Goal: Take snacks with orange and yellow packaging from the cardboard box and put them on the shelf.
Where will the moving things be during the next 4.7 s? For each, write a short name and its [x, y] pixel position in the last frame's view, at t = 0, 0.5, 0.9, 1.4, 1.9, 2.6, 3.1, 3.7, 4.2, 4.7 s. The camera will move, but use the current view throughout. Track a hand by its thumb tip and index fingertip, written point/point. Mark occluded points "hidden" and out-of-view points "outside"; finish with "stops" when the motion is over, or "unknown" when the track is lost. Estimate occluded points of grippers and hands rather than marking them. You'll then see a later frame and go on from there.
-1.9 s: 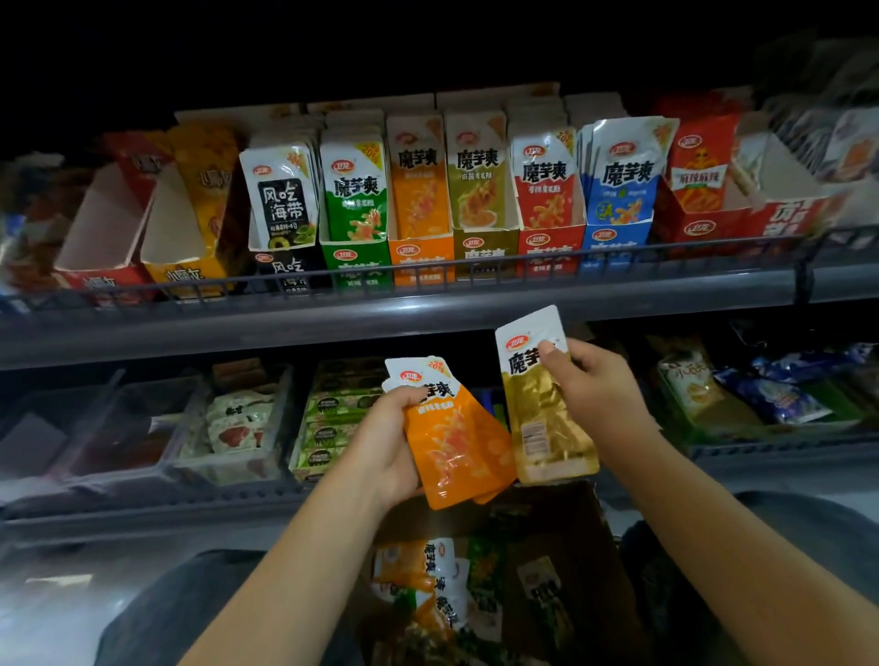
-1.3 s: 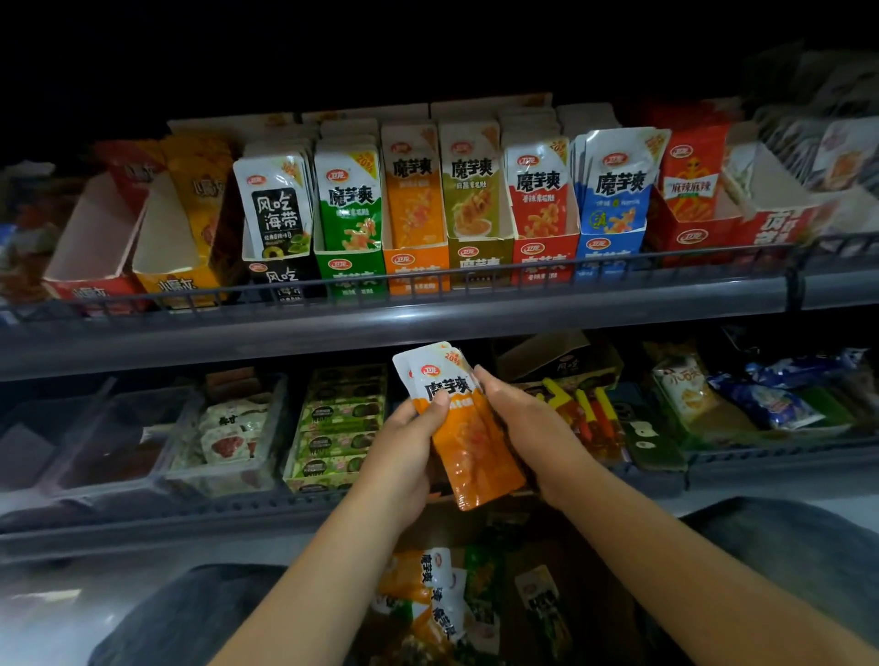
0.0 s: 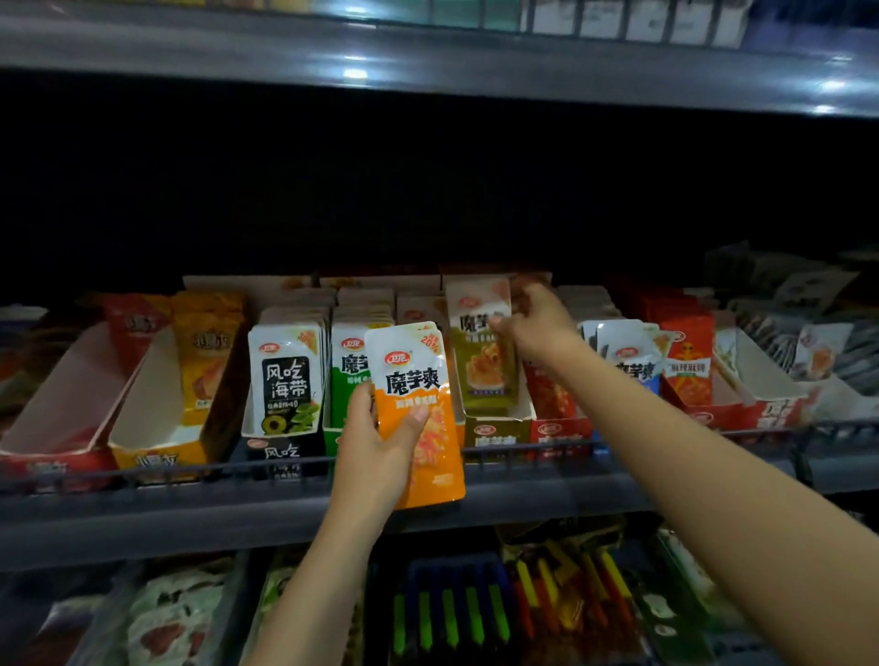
orange snack packets: [416, 415] [418, 419] [433, 420] [442, 328] [438, 309] [428, 364] [427, 354] stops
yellow-gold snack packet: [483, 343] [481, 360] [487, 370] stops
left hand: [419, 399]/[398, 377] [421, 400]/[404, 380] [436, 414]/[417, 389] [410, 399]/[397, 373] [418, 422]/[418, 418] [417, 420]/[415, 417] [416, 418]/[416, 416] [416, 433]/[410, 413] outside/[447, 647] outside
right hand: [490, 309]/[503, 284] [497, 343]/[495, 301] [430, 355]/[421, 324] [435, 279]/[435, 247] [434, 257]/[424, 233] [419, 363]/[415, 304] [429, 333]/[409, 283] [440, 341]/[446, 299] outside/[492, 628] outside

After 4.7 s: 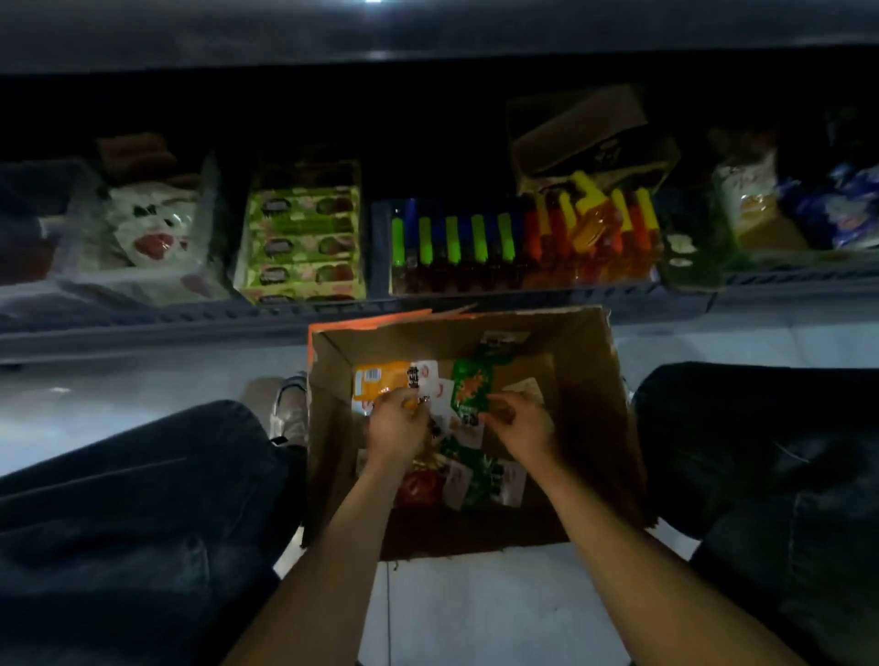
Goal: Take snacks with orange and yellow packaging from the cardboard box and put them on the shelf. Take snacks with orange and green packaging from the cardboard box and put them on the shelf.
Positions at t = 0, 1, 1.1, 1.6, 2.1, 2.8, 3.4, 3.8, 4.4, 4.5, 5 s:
yellow-gold snack packet: hidden hidden hidden [453, 441] [477, 413] [510, 303] [531, 221] [514, 253] [548, 279] [547, 287] [560, 252]
orange snack packet: hidden [423, 439] [423, 441] [441, 411] [465, 373] [480, 230] [473, 169] [466, 211] [456, 214] [488, 234] [499, 283]
green snack packet: hidden hidden hidden hidden [513, 436] [595, 376] [642, 252] [624, 272] [654, 290] [647, 292] [621, 285]
green snack packet: hidden hidden hidden hidden hidden [670, 564] [671, 646] outside stops
left hand: [424, 401]/[419, 391] [414, 444]/[408, 435] [418, 447]/[414, 440] [425, 423]/[430, 424] [464, 386]/[446, 383] [484, 245]/[444, 234] [454, 167]/[448, 190] [467, 222]/[461, 206] [446, 171]/[465, 172] [485, 193]/[510, 201] [601, 335]/[560, 163]
right hand: [476, 414]/[483, 397] [437, 459]/[446, 430] [436, 457]/[445, 431] [452, 414]/[455, 409] [484, 374]/[495, 384] [543, 244]/[521, 268] [605, 161]/[593, 173] [592, 172]/[588, 190] [600, 190]/[612, 213] [591, 186]/[600, 212] [582, 174]/[601, 201]

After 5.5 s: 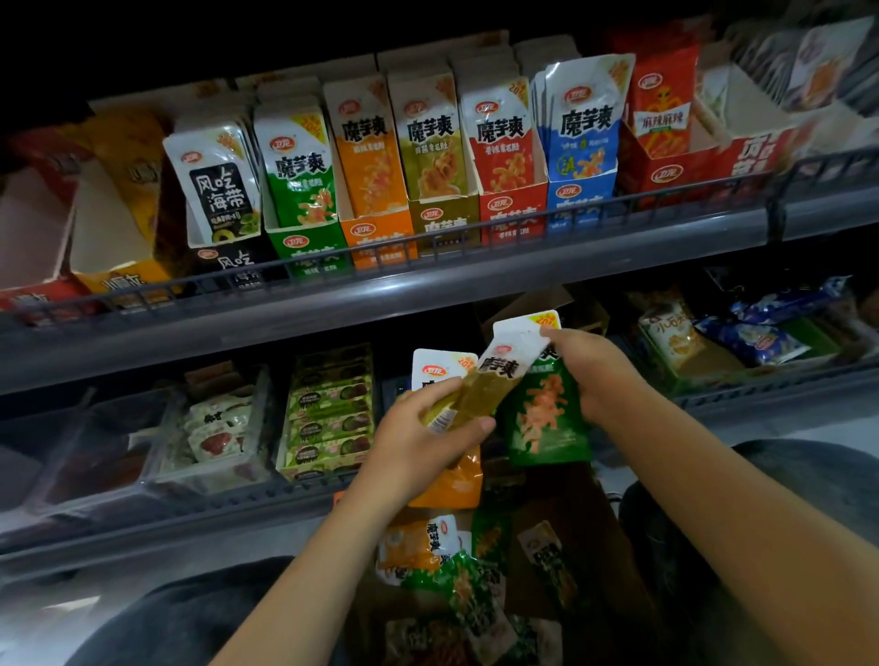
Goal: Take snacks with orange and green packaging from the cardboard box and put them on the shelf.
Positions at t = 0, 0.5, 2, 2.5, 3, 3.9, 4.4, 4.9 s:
yellow-gold snack packet: [488, 383] [407, 343] [247, 267] [194, 239] [193, 224] [268, 223] [421, 58] [433, 149]
orange snack packet: [446, 439] [439, 421] [310, 362] [275, 325] [275, 311] [260, 284] [320, 266] [349, 254]
green snack packet: [544, 394] [529, 362] [265, 244] [273, 156] [214, 110] [178, 109] stops
left hand: [489, 416]/[467, 369] [385, 346]/[427, 350] [252, 287]/[230, 240] [203, 257]/[164, 217] [212, 247]/[152, 204] [262, 250]/[206, 198] [313, 246]/[265, 190] [345, 238]/[302, 183]
right hand: [532, 326]/[525, 339] [525, 337]/[513, 332] [349, 216]/[349, 207] [334, 141]/[342, 136] [273, 96]/[281, 87] [295, 192]/[309, 193] [442, 19]/[455, 24] [437, 115]/[458, 75]

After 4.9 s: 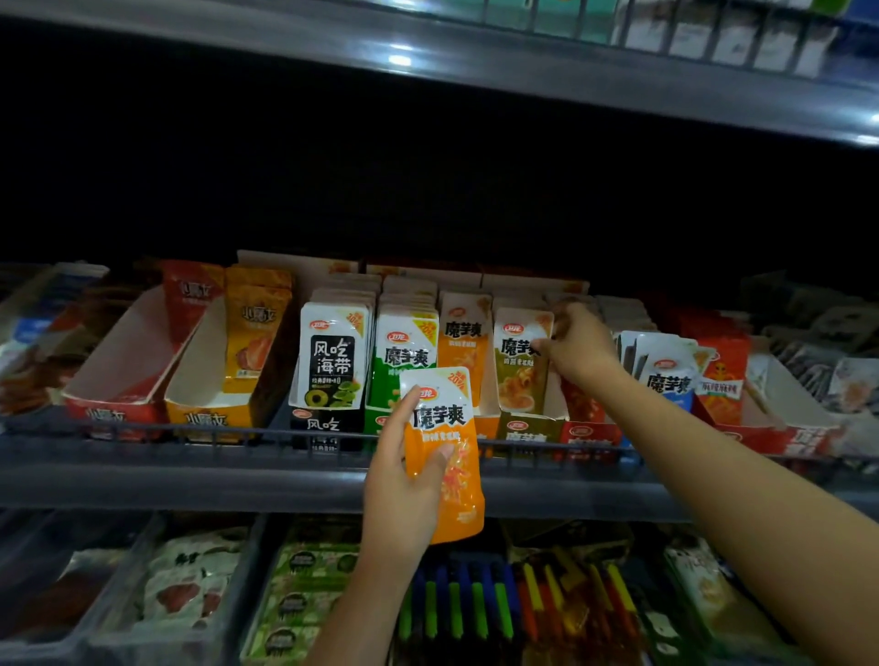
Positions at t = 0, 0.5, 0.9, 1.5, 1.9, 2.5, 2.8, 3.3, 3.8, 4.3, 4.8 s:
yellow-gold snack packet: [521, 361] [526, 381] [526, 381] [526, 381] [526, 381] [526, 381] hidden hidden hidden hidden hidden
orange snack packet: [444, 455] [449, 453] [489, 346] [470, 317] [464, 352] [469, 356] hidden hidden hidden hidden hidden
left hand: [446, 440]/[424, 383] [455, 442]/[401, 372] [439, 448]/[417, 391] [457, 444]/[441, 394] [457, 441]/[439, 393] [483, 599]/[482, 559] outside outside outside outside outside
right hand: [532, 337]/[552, 310] [464, 373]/[462, 375] [514, 291]/[513, 289] [494, 276]/[493, 266] [480, 322]/[484, 303] [549, 594]/[546, 560] outside outside outside outside outside

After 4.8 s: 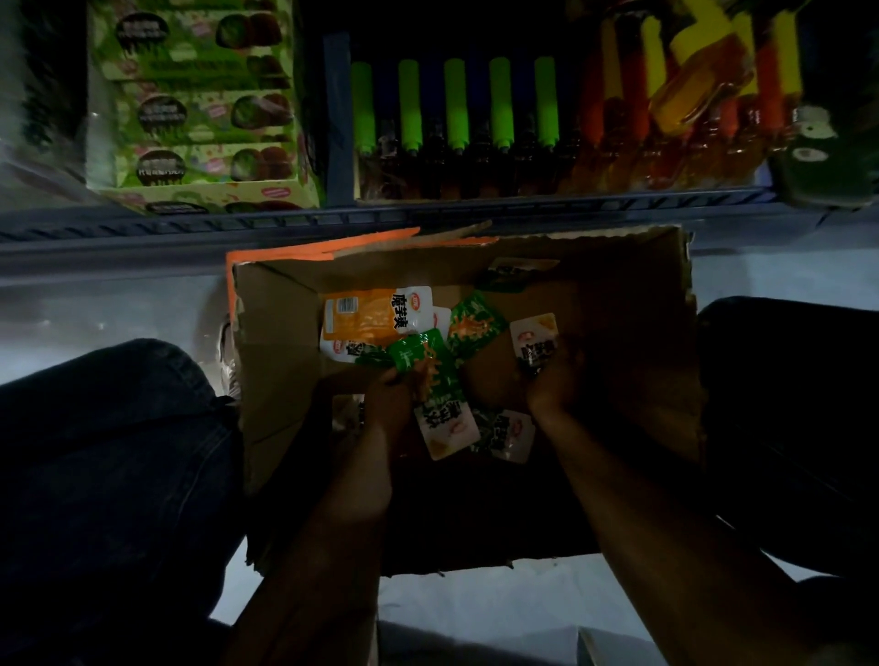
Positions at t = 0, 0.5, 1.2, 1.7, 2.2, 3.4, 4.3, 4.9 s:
green snack packet: [434, 391] [425, 363] [443, 374] [404, 343] hidden [384, 365] [363, 356] [190, 72]
green snack packet: [538, 353] [526, 359] [482, 380] [441, 358] [430, 339] hidden hidden hidden
green snack packet: [519, 273] [519, 273] [519, 273] [519, 273] [501, 276] [432, 384] [408, 374] [406, 160]
green snack packet: [497, 433] [497, 433] [497, 433] [497, 433] [497, 433] [497, 433] [497, 410] outside
left hand: [425, 365]/[432, 368] [417, 357]/[392, 357] [445, 388]/[432, 381] [440, 364]/[428, 355] [427, 349]/[418, 344] [428, 387]/[418, 367] [407, 382]/[389, 361] [412, 204]/[330, 111]
right hand: [519, 364]/[563, 337] [514, 365]/[542, 348] [475, 358]/[493, 345] [497, 313]/[507, 305] [516, 282]/[526, 286] [491, 360]/[492, 357] [510, 401]/[525, 380] outside/[840, 268]

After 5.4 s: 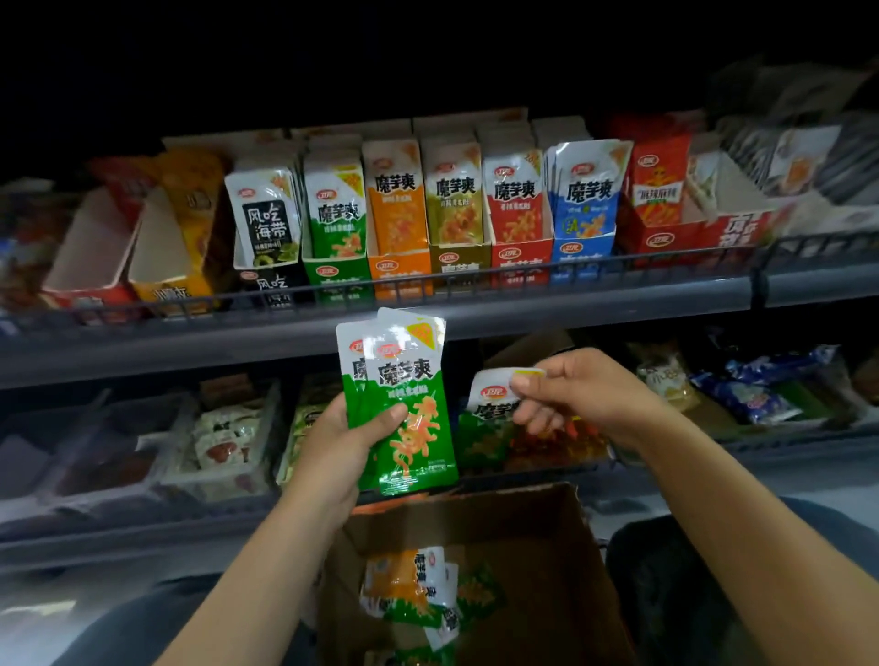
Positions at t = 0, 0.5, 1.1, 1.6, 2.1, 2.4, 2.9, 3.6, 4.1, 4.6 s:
green snack packet: [357, 384] [396, 389] [392, 380] hidden hidden hidden hidden hidden hidden hidden
green snack packet: [409, 404] [444, 419] [416, 384] hidden hidden hidden hidden hidden hidden hidden
green snack packet: [494, 416] [524, 430] [460, 405] [438, 389] [449, 340] [454, 334] [401, 304] [320, 173] [324, 203] [332, 217]
left hand: [411, 412]/[399, 386] [440, 415]/[427, 391] [454, 406]/[428, 383] [421, 364]/[426, 354] [395, 364]/[446, 357] [415, 358]/[425, 346] [381, 322]/[375, 282] [309, 192]/[298, 176] [322, 216]/[300, 201] [327, 186]/[329, 150]
right hand: [509, 382]/[513, 401] [506, 338]/[510, 372] [471, 345]/[482, 340] [447, 369]/[445, 329] [454, 350]/[466, 314] [452, 342]/[468, 317] [413, 299]/[413, 278] [329, 172]/[342, 148] [337, 210]/[354, 171] [346, 205]/[357, 184]

